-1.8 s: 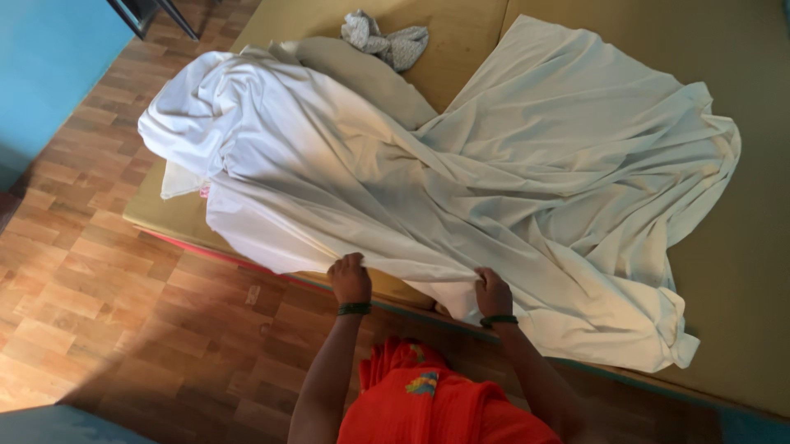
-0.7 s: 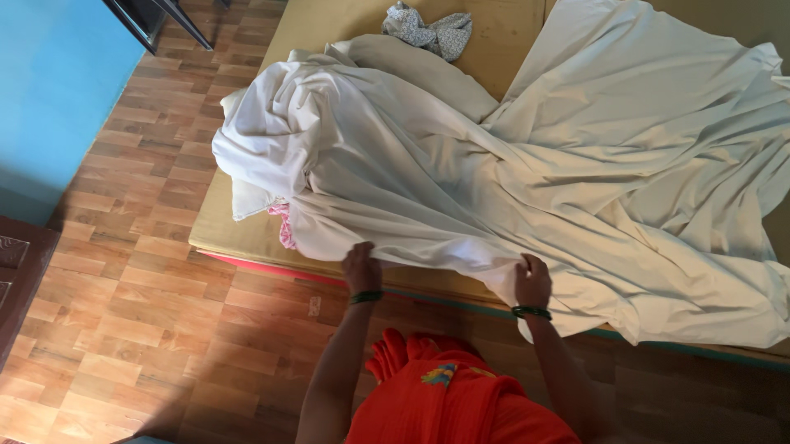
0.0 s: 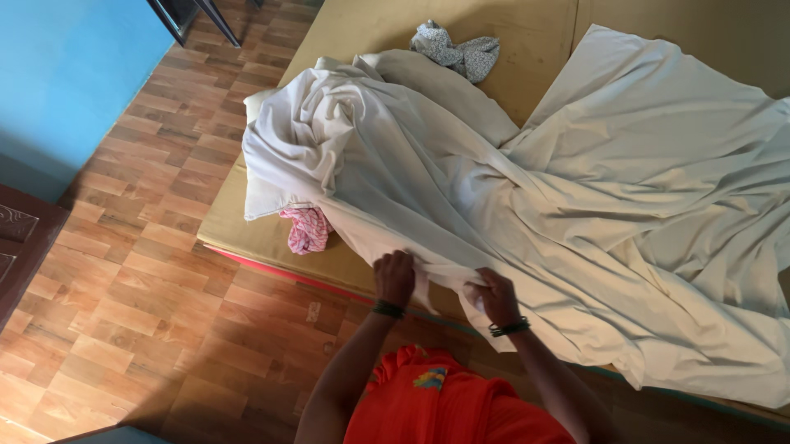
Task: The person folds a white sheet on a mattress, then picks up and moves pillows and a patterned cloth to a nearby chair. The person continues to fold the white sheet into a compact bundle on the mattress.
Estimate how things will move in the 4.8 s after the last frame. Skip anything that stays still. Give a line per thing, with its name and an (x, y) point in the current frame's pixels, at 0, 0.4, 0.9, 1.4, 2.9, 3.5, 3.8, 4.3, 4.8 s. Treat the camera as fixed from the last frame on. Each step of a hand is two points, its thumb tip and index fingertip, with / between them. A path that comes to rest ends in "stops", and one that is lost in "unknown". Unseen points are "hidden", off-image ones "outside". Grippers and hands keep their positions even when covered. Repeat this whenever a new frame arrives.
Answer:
white sheet: (537, 216) (514, 197) (495, 193) (462, 186) (396, 175) (347, 182) (317, 200) (303, 179) (302, 170)
left hand: (407, 265)/(411, 260) (382, 240)/(384, 234) (411, 273)/(411, 251) (353, 260)/(356, 251) (305, 234)/(306, 228) (253, 290)/(255, 286) (233, 258)/(242, 250) (217, 230)/(221, 225) (216, 206)/(219, 203)
right hand: (475, 283)/(471, 277) (468, 250)/(474, 229) (447, 260)/(446, 256) (445, 269)/(456, 269) (305, 291)/(310, 285) (254, 305)/(265, 304) (225, 320)/(226, 315) (195, 254)/(218, 248) (216, 232)/(219, 227)

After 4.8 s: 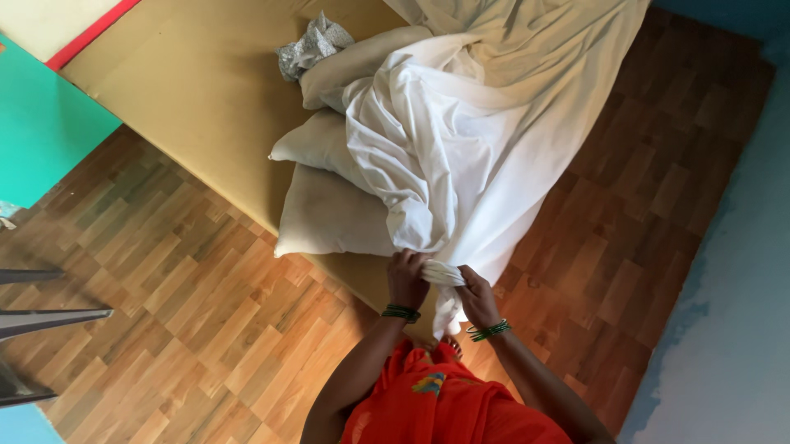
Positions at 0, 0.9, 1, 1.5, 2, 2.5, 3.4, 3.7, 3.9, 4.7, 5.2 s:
white sheet: (488, 123) (481, 57) (471, 51) (397, 61) (365, 47) (433, 50) outside (380, 17) (391, 7) outside outside
cream pillow: (316, 144) (316, 144) (316, 144) (316, 144) (316, 144) (316, 144) (316, 144) (316, 144) (316, 144) (328, 148) (285, 114)
white pillow: (336, 99) (336, 99) (336, 99) (336, 99) (336, 99) (336, 99) (336, 99) (336, 99) (336, 99) (344, 95) (248, 34)
left hand: (425, 267)/(428, 259) (403, 212)/(408, 205) (401, 212)/(407, 207) (381, 216)/(390, 209) (384, 215)/(380, 191) (390, 170)/(365, 150) (324, 122)/(329, 117) (329, 137)/(333, 123) (338, 170)/(335, 145) (331, 162)/(335, 172) (307, 138)/(303, 150)
right hand: (454, 281)/(449, 276) (455, 230)/(446, 228) (438, 226)/(431, 219) (381, 223)/(394, 200) (438, 207)/(444, 197) (418, 211)/(440, 190) (333, 136)/(351, 118) (374, 144)/(390, 142) (399, 138)/(425, 132) (365, 133)/(372, 118) (321, 90)/(324, 84)

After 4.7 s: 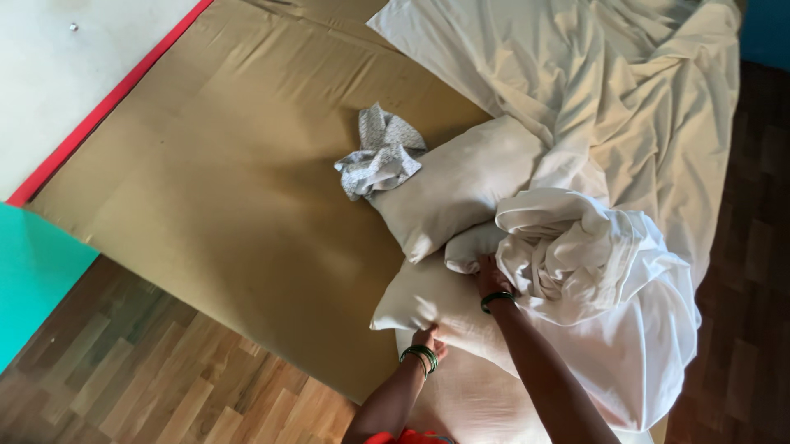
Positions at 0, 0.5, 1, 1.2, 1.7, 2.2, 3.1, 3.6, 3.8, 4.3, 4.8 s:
cream pillow: (451, 311) (455, 329) (492, 364) (493, 365) (452, 387) outside (33, 426) (2, 370) (0, 362) (10, 358) (22, 371)
white pillow: (472, 249) (443, 260) (435, 302) (429, 307) (409, 310) (212, 341) (89, 288) (91, 263) (96, 265) (100, 261) (90, 239)
left hand: (437, 314)/(437, 320) (451, 326)/(442, 337) (417, 347)/(419, 347) (414, 352)/(414, 344) (390, 358)/(387, 371) outside outside outside outside outside outside
right hand: (474, 270)/(478, 251) (490, 280)/(498, 273) (440, 371)/(421, 322) (429, 383)/(412, 337) (400, 346)/(385, 339) (280, 397)/(273, 382) (148, 344)/(144, 330) (135, 321)/(131, 305) (133, 320)/(132, 304) (140, 315)/(137, 297) (115, 321)/(101, 285)

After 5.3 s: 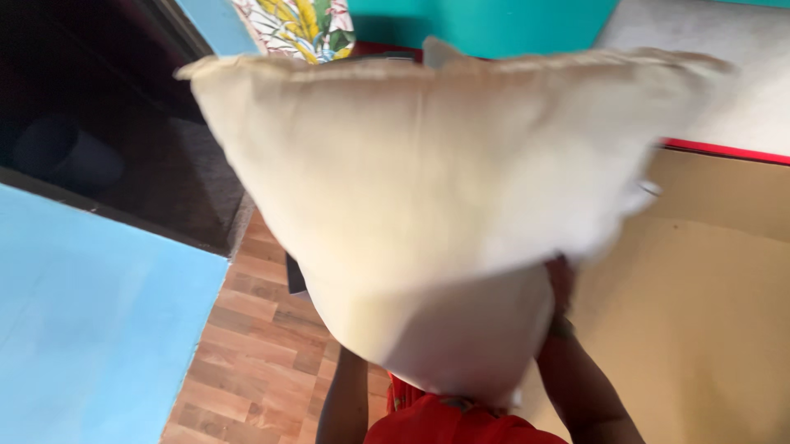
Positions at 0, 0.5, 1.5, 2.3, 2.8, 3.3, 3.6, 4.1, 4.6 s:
cream pillow: (432, 210) (391, 244) (396, 267) stops
white pillow: (630, 197) (457, 207) (458, 179) stops
beige pillow: outside outside outside outside outside outside outside (749, 370) (504, 197)
grey patterned cloth: outside outside outside outside outside outside outside (572, 290) (408, 195)
left hand: (363, 299)/(347, 305) (424, 279)/(404, 256) outside/(595, 437) outside outside outside outside (629, 370)/(647, 367) (466, 251)/(468, 225)
right hand: (527, 258)/(526, 233) (438, 266)/(452, 247) outside outside outside outside outside (670, 423)/(695, 438) (490, 288)/(505, 266)

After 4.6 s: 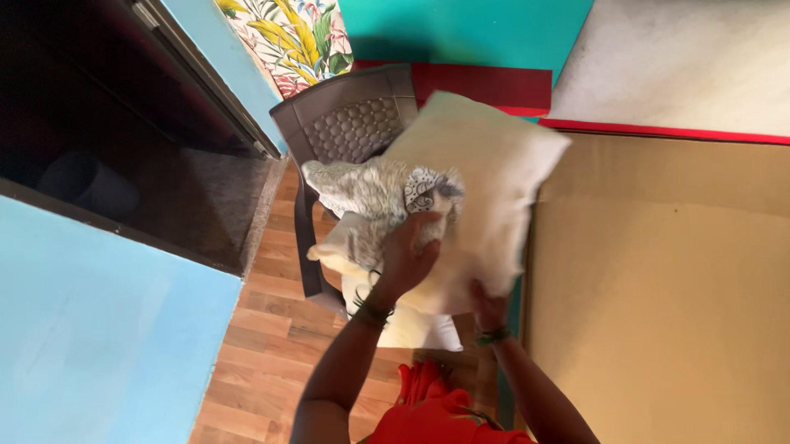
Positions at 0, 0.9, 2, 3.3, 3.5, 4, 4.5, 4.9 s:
beige pillow: (469, 197) (458, 141) (458, 141) (458, 141) (458, 141) (458, 141) (458, 141) hidden
large off-white pillow: outside outside outside (503, 131) (439, 124) (425, 130) stops
left hand: (434, 246)/(434, 222) (534, 381)/(555, 357) outside (424, 234)/(392, 207) (437, 226)/(425, 195) (487, 280)/(491, 247) (556, 433)/(585, 417) outside
right hand: (467, 287)/(480, 265) (535, 380)/(564, 362) outside (486, 223)/(489, 222) (450, 239)/(462, 219) (488, 278)/(498, 248) (549, 439)/(584, 424) outside

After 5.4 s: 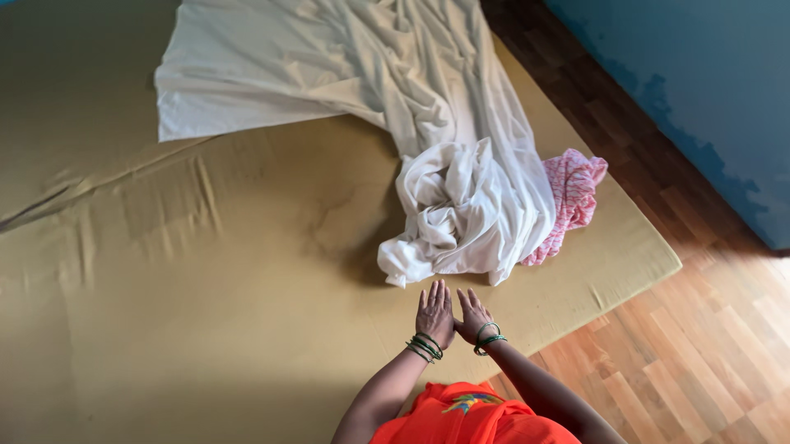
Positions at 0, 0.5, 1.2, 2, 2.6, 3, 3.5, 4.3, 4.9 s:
white sheet: (420, 111) (420, 111) (421, 87) (436, 86) (449, 96) (445, 123) (391, 166) (282, 236) (282, 236)
pink patterned cloth: (568, 197) (568, 197) (539, 197) (547, 207) (507, 264) (450, 329) (310, 383) outside outside
left hand: (452, 321)/(445, 285) (461, 296)/(449, 260) (411, 248)/(403, 243) (402, 241)/(400, 242) (477, 298)/(463, 276) (424, 297)/(425, 286) (273, 370)/(281, 354) outside outside
right hand: (446, 318)/(459, 284) (463, 269)/(480, 260) (497, 237)/(510, 233) (488, 254)/(490, 258) (485, 296)/(486, 294) (447, 330)/(440, 326) (366, 350)/(360, 320) (251, 320)/(267, 337) outside

